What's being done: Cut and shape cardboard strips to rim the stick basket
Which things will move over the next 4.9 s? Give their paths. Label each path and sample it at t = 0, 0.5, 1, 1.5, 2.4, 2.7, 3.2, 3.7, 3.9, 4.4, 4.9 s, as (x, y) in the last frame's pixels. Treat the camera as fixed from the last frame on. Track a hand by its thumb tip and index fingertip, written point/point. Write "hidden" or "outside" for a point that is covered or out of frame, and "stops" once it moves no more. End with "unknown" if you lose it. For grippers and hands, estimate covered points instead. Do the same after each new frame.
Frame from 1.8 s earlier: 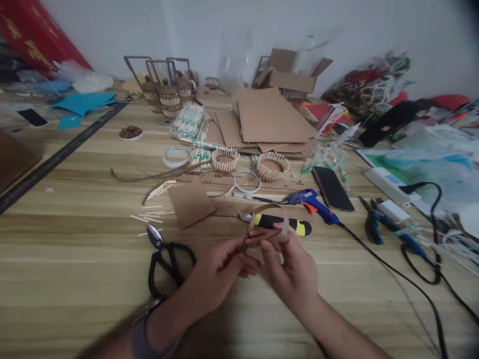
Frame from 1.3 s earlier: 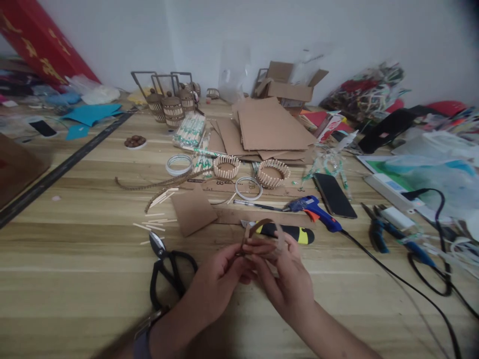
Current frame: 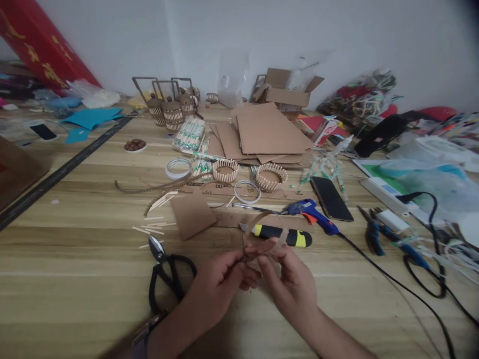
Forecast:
long thin cardboard strip: (268, 212) (267, 223) (266, 228) (270, 219) (258, 215) (264, 215) (258, 216) (291, 204) (254, 217) (297, 200) (288, 207)
corrugated cardboard strip layer: hidden hidden hidden hidden hidden hidden hidden (243, 257) (246, 252) (254, 256) (174, 180)
left hand: (252, 261)/(259, 266) (251, 259)/(256, 269) (247, 256)/(253, 264) (250, 261)/(253, 269) (245, 261)/(251, 267) (245, 262)/(252, 267) (242, 261)/(247, 274) (250, 255)/(248, 266) (250, 255)/(248, 244) (225, 275)/(224, 302) (170, 179)/(171, 171)
right hand: (262, 255)/(255, 256) (257, 259)/(250, 260) (252, 265)/(247, 260) (260, 259)/(254, 259) (259, 262)/(251, 260) (261, 261)/(253, 262) (258, 261)/(251, 262) (284, 226)/(283, 237) (265, 235)/(263, 242) (306, 220)/(295, 228) (301, 223)/(290, 233)

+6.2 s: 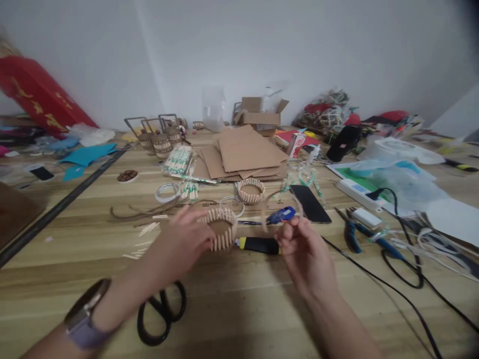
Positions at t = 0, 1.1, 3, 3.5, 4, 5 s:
long thin cardboard strip: (281, 192) (228, 239) hidden hidden (279, 244) (256, 303)
short curved cardboard strip: (201, 222) (201, 222) (219, 198) (203, 191) (200, 216) (200, 216)
round stick basket: (220, 228) (224, 284) (228, 272) (228, 272) (232, 271) (215, 256)
left hand: (210, 238)/(211, 246) (171, 241)/(173, 244) (177, 183)/(173, 185) (185, 201)/(187, 201) (230, 294)/(227, 294) (204, 317)/(225, 313)
right hand: (297, 220)/(292, 225) (233, 275)/(217, 280) unknown

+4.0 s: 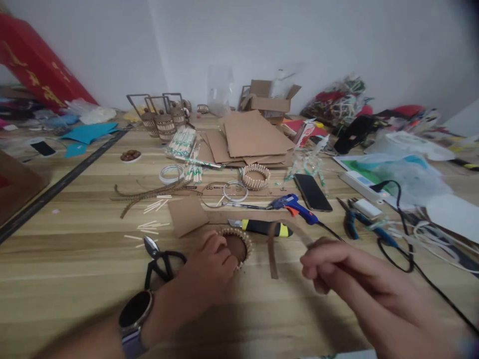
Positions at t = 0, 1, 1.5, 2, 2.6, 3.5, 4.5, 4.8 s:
long thin cardboard strip: (284, 223) (255, 277) (264, 282) (258, 282) (256, 282) (249, 282) (270, 329) (272, 333)
round stick basket: (234, 248) (219, 233) stops
thin white tape roll: (235, 192) (235, 192) (235, 192) (235, 192) (236, 187) (268, 257) (290, 252) (314, 251)
left hand: (231, 269)/(229, 268) (206, 287)/(225, 285) (213, 302)/(236, 294) (222, 303)/(238, 290) (224, 306)/(238, 290) (222, 301)/(236, 296) (214, 295)/(222, 272) (240, 336)/(234, 342)
right hand: (321, 267)/(313, 277) (286, 275)/(285, 280) (293, 272)/(299, 274) (271, 228)/(273, 232) (239, 192)/(242, 195) (281, 282)/(271, 286) (294, 272)/(282, 272) (305, 273)/(295, 267)

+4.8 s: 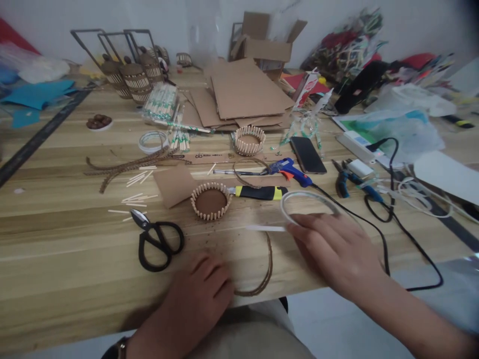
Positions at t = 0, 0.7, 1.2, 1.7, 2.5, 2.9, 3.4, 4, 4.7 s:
long thin cardboard strip: (265, 282) (252, 269) (249, 261) (249, 255) (250, 293) stops
thin white tape roll: (311, 209) (255, 238) (279, 227) (290, 225) (259, 293) (253, 278) stops
left hand: (235, 287)/(230, 291) (221, 268)/(227, 282) (215, 266)/(227, 268) (223, 290)/(235, 273) (239, 314)/(238, 273) (234, 305)/(236, 275) (225, 305)/(234, 279) (203, 305)/(206, 281) (224, 329)/(210, 262)
right hand: (299, 230)/(289, 226) (266, 246)/(250, 247) (284, 243)/(268, 236) (291, 233)/(277, 235) (222, 267)/(234, 271) (222, 259)/(230, 262) (221, 256)/(230, 261) (223, 256)/(232, 261) (228, 256)/(233, 264)

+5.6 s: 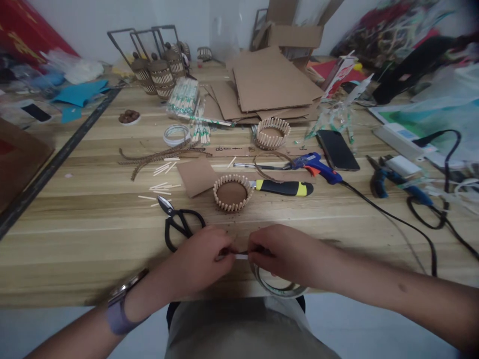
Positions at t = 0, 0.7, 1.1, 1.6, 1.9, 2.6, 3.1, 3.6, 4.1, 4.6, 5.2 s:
long thin cardboard strip: (242, 251) (262, 238) (248, 246) (244, 248) (241, 250) (245, 250) (244, 250) (249, 250) stops
thin white tape roll: (281, 274) (293, 274) (301, 274) (293, 261) (290, 261) (283, 273) (282, 277) (288, 275) (292, 273) (294, 278) (299, 275)
left hand: (227, 255)/(237, 261) (227, 251)/(223, 260) (218, 251)/(225, 261) (213, 254)/(219, 264) (210, 260)/(216, 263) (227, 271)/(241, 263) (227, 269)/(242, 256) (232, 273)/(245, 261) stops
right hand: (255, 254)/(258, 265) (273, 317)/(266, 332) (271, 253)/(273, 265) (267, 243)/(270, 254) (264, 242)/(267, 252) (255, 249)/(259, 261) (254, 247)/(255, 259) (256, 244)/(265, 261) (260, 244)/(267, 262) (261, 251)/(268, 266) (263, 248)/(267, 259)

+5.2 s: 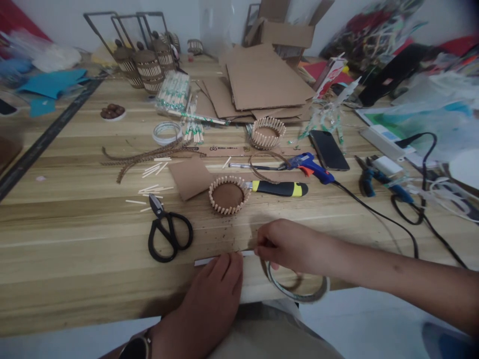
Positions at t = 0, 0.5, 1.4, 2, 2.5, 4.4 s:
long thin cardboard strip: (246, 253) (246, 252) (253, 257) (260, 259) (261, 252) (208, 261)
thin white tape roll: (297, 277) (296, 275) (291, 282) (311, 265) (338, 242) hidden
left hand: (230, 281)/(242, 265) (229, 280)/(242, 262) (242, 256)/(246, 268) (252, 258)/(253, 271) (249, 253)/(246, 271) (258, 267)/(262, 263)
right hand: (261, 251)/(265, 262) (260, 252)/(271, 263) (266, 255)/(262, 261) (283, 269)/(273, 277) (330, 234)/(318, 182) unknown

